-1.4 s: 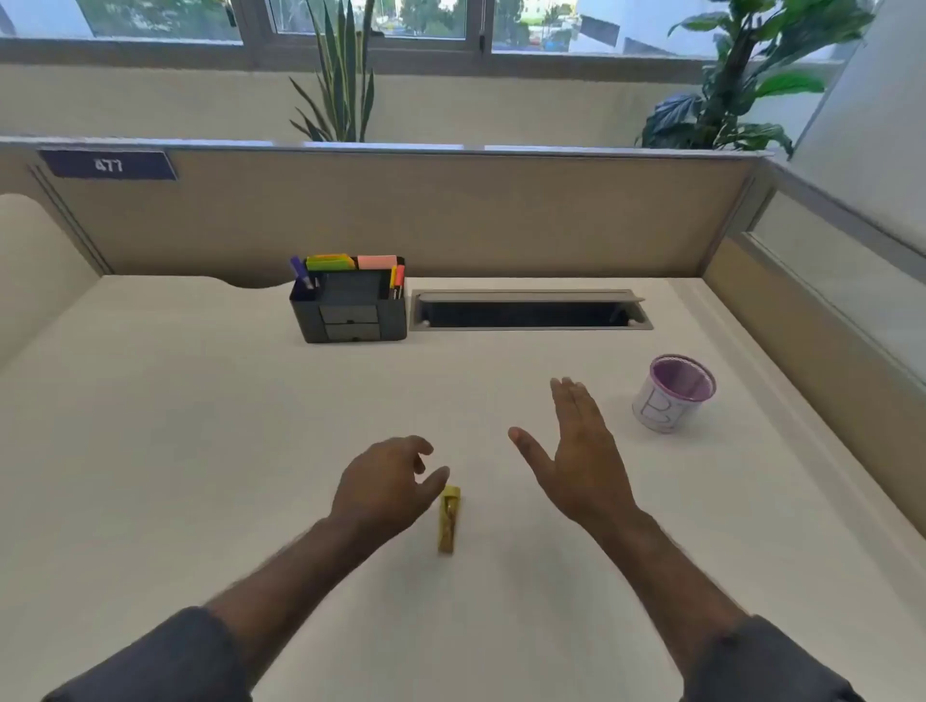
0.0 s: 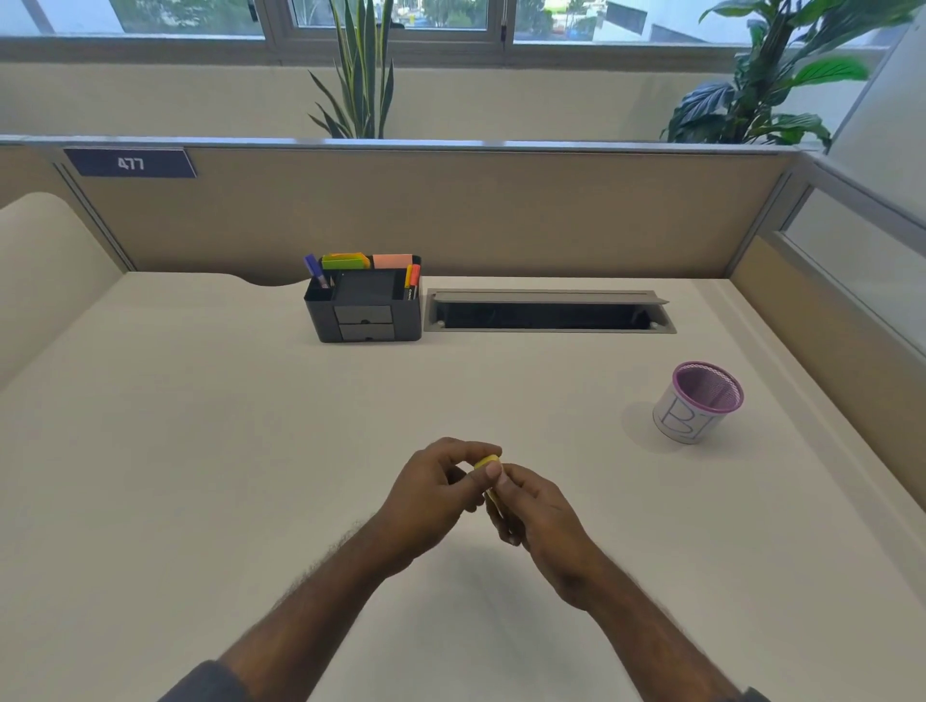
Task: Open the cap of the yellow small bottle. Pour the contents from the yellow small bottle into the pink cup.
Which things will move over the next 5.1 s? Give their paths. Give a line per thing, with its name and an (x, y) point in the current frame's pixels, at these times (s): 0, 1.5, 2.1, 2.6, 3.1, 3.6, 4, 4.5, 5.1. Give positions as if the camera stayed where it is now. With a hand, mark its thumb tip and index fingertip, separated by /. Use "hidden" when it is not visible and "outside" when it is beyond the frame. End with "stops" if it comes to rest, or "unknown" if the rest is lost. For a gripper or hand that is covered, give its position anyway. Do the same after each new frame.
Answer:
small yellow bottle: (501, 507) (526, 493) (533, 492) (626, 451) (731, 395) (745, 387) (741, 389) stops
yellow bottle cap: (488, 463) (453, 469) (445, 480) stops
left hand: (497, 465)/(502, 453) (462, 478)/(455, 463) (479, 487)/(453, 448) (573, 450)/(543, 401) stops
right hand: (495, 469)/(477, 496) (521, 490)/(513, 467) (530, 496)/(529, 472) (618, 456)/(621, 433) (726, 396)/(732, 379) (732, 390)/(732, 375) (738, 391)/(730, 374) (737, 392)/(726, 377) (730, 376)/(734, 381)

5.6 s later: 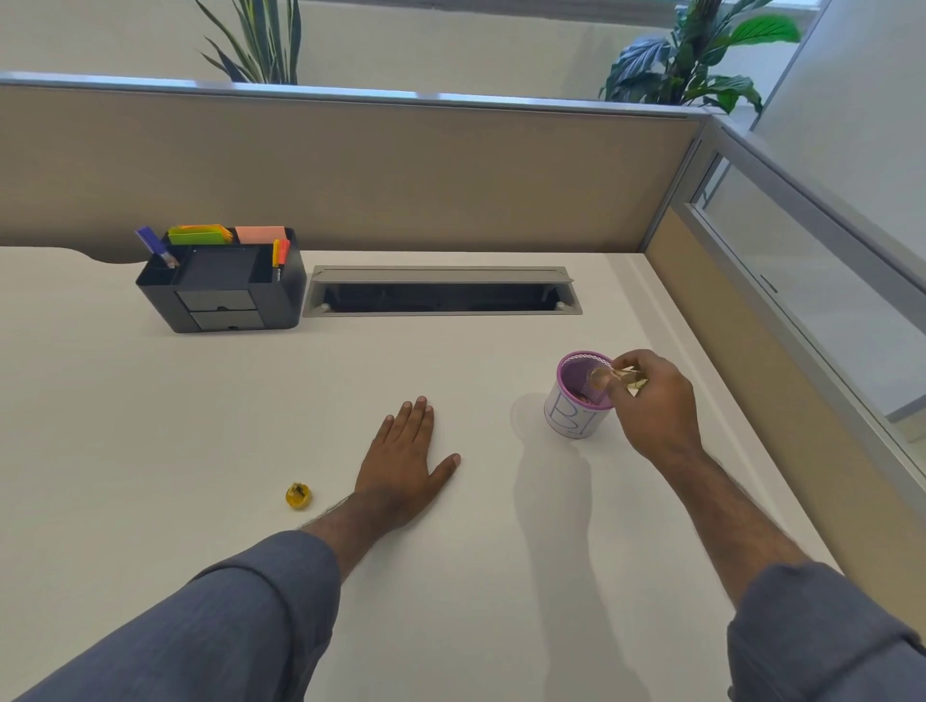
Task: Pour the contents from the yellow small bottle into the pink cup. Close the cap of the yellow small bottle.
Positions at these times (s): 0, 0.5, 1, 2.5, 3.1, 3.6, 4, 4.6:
small yellow bottle: (616, 379) (612, 387) (518, 400) (322, 445) (279, 456) (268, 465) (276, 464) (262, 450)
yellow bottle cap: (298, 496) (298, 496) hidden (243, 456) (243, 449) (241, 461) (249, 461) (246, 439)
left hand: (452, 451)/(426, 402) (450, 453)/(425, 404) (394, 431)/(377, 386) (237, 468)/(253, 437) (235, 456)/(249, 431) (231, 448)/(256, 438) (246, 445)/(262, 435) (246, 416)/(253, 407)
right hand: (602, 376)/(610, 371) (600, 380)/(611, 381) (517, 406)/(534, 402) (332, 458)/(325, 435) (302, 454)/(285, 444) (281, 462)/(272, 449) (290, 459)/(283, 450) (257, 454)/(262, 438)

